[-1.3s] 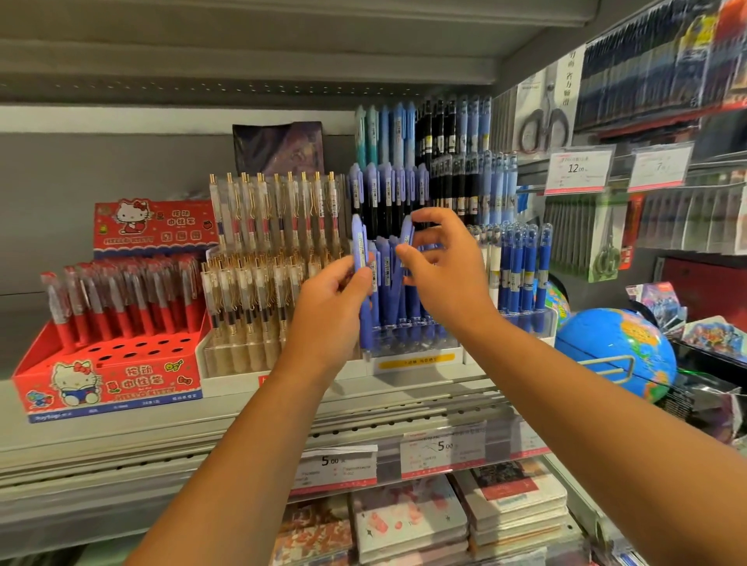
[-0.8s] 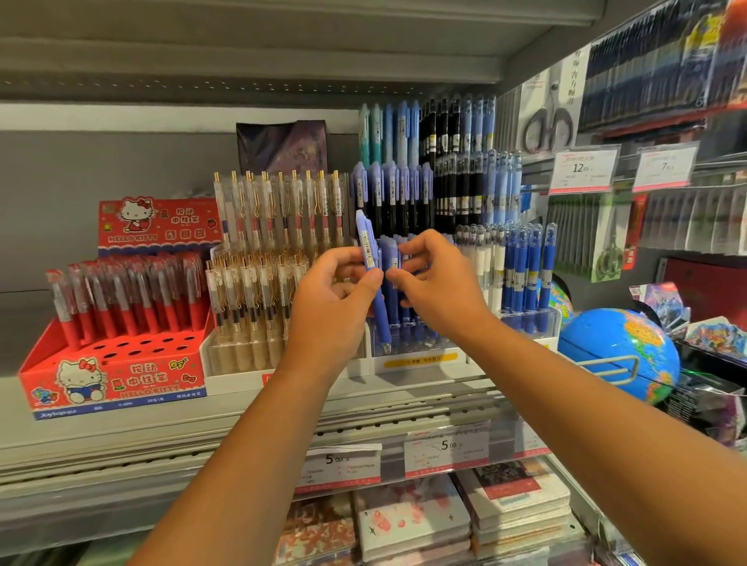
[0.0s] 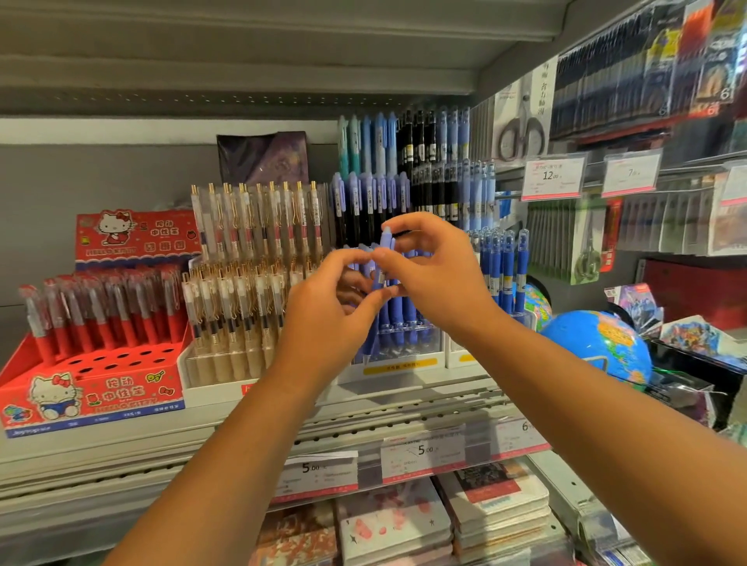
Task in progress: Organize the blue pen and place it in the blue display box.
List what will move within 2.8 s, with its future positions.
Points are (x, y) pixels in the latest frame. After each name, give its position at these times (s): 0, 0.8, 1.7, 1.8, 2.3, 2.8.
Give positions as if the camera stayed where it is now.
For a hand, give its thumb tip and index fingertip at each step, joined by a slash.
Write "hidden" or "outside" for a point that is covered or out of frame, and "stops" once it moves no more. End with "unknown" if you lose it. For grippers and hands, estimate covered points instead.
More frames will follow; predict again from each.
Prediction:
blue retractable pen: (378, 287) (394, 278) (397, 296) (397, 297) hidden hidden
left hand: (391, 289)/(380, 261) (372, 274)/(371, 243) (382, 303)/(368, 236) (384, 300)/(368, 235) (234, 264)/(216, 256) (223, 301)/(206, 296)
right hand: (377, 247)/(382, 228) (393, 242)/(400, 224) (381, 268)/(388, 252) (381, 270)/(389, 250) (337, 272)/(351, 251) (339, 300)/(386, 256)

